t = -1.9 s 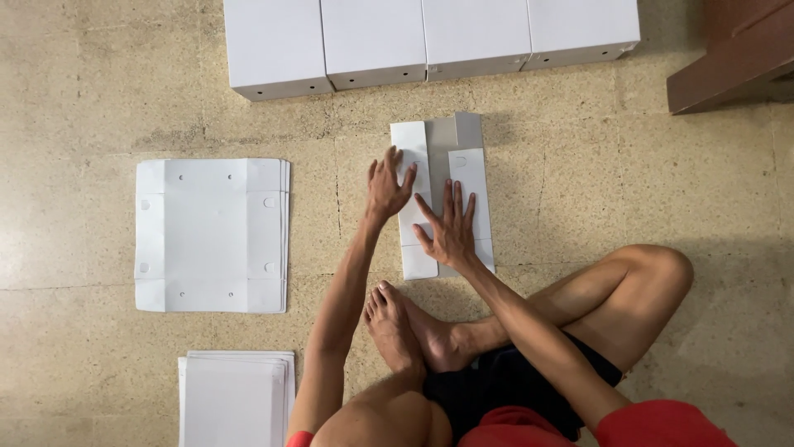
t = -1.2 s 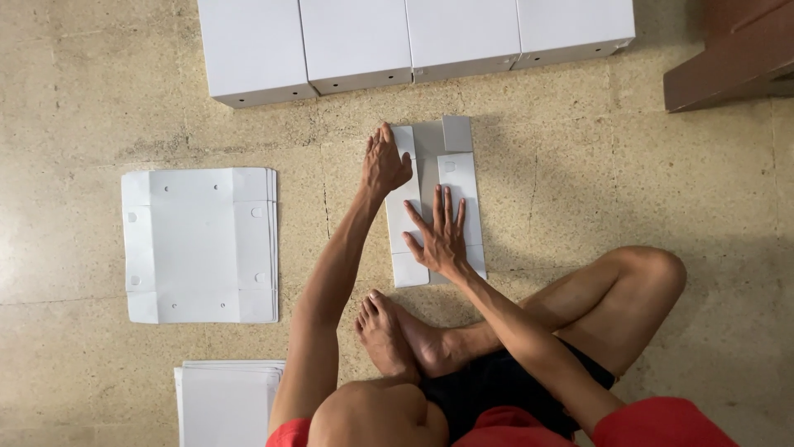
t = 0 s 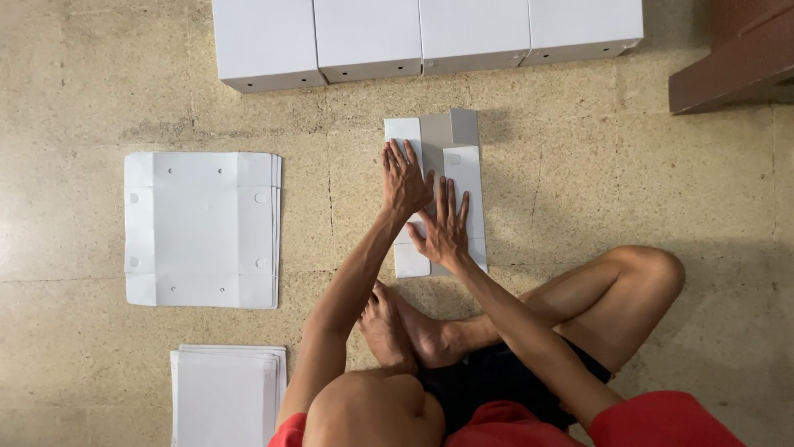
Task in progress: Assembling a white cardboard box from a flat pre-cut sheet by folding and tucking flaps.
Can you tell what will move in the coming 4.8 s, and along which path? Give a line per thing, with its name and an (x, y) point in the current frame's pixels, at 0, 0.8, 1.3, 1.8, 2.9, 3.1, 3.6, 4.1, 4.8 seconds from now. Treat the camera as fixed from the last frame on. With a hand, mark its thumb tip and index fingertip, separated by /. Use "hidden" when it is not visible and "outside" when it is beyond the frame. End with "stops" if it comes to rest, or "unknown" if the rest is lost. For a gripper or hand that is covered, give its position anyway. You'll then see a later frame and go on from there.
left hand: (434, 176)/(405, 144) (435, 155)/(407, 112) (426, 165)/(392, 123) (403, 162)/(394, 118) (386, 170)/(371, 144) (387, 172)/(377, 145) (384, 164)/(389, 133) (388, 163)/(385, 127) (387, 168)/(372, 122)
right hand: (407, 225)/(414, 198) (406, 223)/(409, 191) (440, 191)/(461, 162) (450, 166)/(460, 131) (456, 134)/(473, 132) (470, 148)/(470, 134) (469, 157)/(464, 132) (467, 158)/(461, 129) (466, 157)/(469, 110)

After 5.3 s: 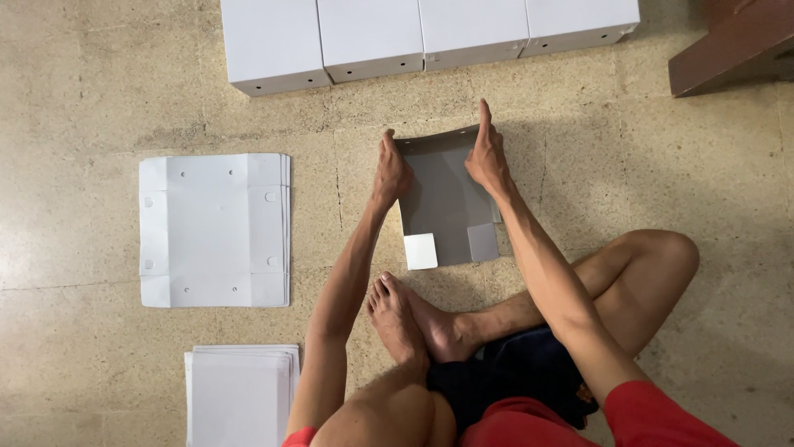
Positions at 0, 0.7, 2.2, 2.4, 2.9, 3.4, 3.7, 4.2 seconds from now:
right hand: (476, 152)/(482, 103) (478, 151)/(487, 107) (484, 163)/(482, 120) (483, 164)/(483, 122) (483, 164)/(487, 117) stops

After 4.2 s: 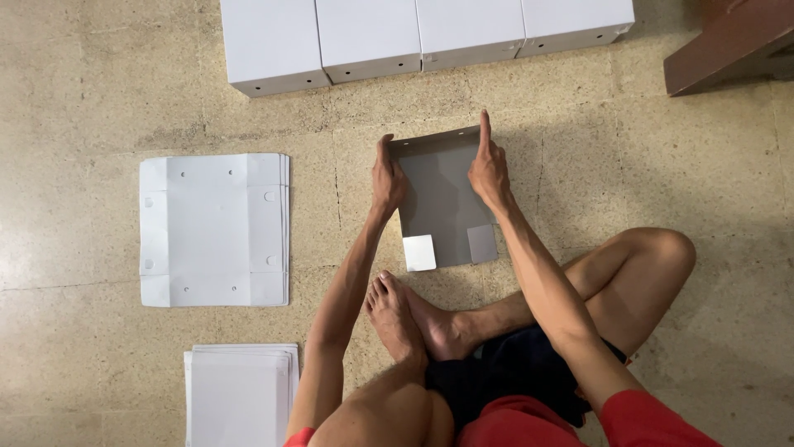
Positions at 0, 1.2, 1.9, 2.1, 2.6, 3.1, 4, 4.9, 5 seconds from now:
left hand: (393, 163)/(392, 131) (397, 166)/(386, 124) (458, 159)/(461, 151) (482, 146)/(480, 149) (489, 146)/(477, 153) (484, 146)/(475, 154) (476, 148)/(475, 144) stops
right hand: (481, 161)/(484, 112) (483, 161)/(487, 111) (477, 171)/(491, 121) (471, 155)/(473, 146) (473, 166)/(473, 156) (468, 173)/(473, 151) (487, 144)/(484, 158) stops

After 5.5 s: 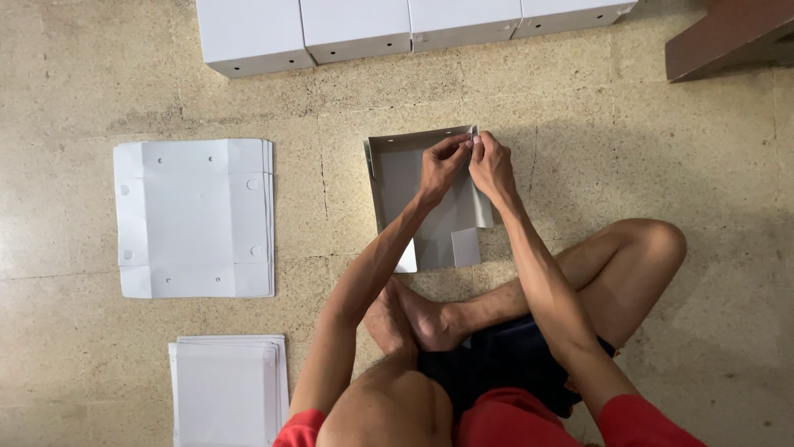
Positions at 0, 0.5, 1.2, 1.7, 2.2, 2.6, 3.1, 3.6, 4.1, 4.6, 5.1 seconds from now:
white cardboard box with gray interior: (428, 200) (428, 200) (427, 197) (428, 196) (425, 182) (423, 195) (397, 182) (406, 181) (433, 190) stops
left hand: (477, 143)/(475, 133) (469, 138)/(466, 134) (465, 149)/(465, 138) (465, 153)/(469, 141) (483, 160)/(479, 154) (454, 248)/(463, 241) (384, 241)/(349, 220) (400, 246)/(383, 227) (397, 245)/(388, 221) (393, 249)/(387, 250) (390, 252)/(385, 261)
right hand: (480, 139)/(476, 150) (471, 134)/(464, 148) (470, 135)/(473, 142) (472, 137)/(471, 142) (490, 138)/(492, 139) (482, 225)/(489, 237) (472, 200)/(491, 174) (474, 203)/(475, 201) (482, 226)/(493, 222) (486, 222)/(490, 235) (479, 228)/(489, 248)

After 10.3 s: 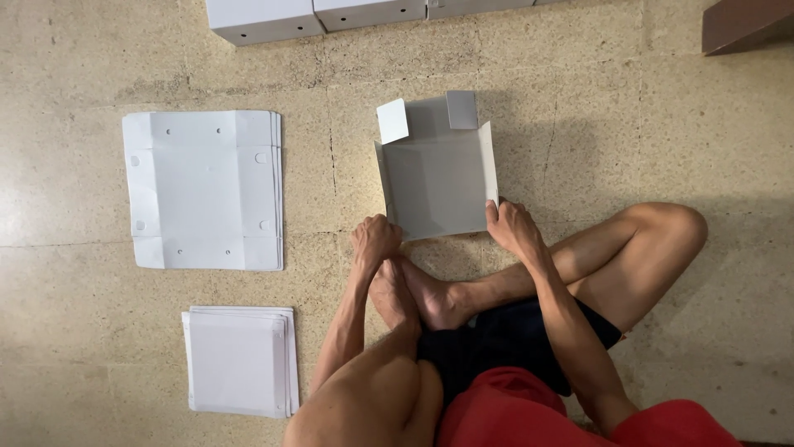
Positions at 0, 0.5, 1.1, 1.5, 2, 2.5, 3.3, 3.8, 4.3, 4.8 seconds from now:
left hand: (391, 231)/(385, 240) (391, 225)/(387, 236) (395, 220)/(385, 219) (393, 217)/(389, 213) (395, 223)/(394, 213) (388, 212)/(387, 204) (380, 211)/(377, 199) (498, 249)/(493, 230) (491, 236)/(489, 225) (481, 226)/(481, 221)
right hand: (486, 205)/(499, 222) (484, 204)/(498, 225) (490, 209)/(498, 220) (490, 208)/(494, 227) (488, 208)/(494, 228) (488, 209)/(496, 230) (489, 210)/(496, 230) (486, 210)/(495, 239) (492, 208)/(496, 240) (502, 211)/(499, 222)

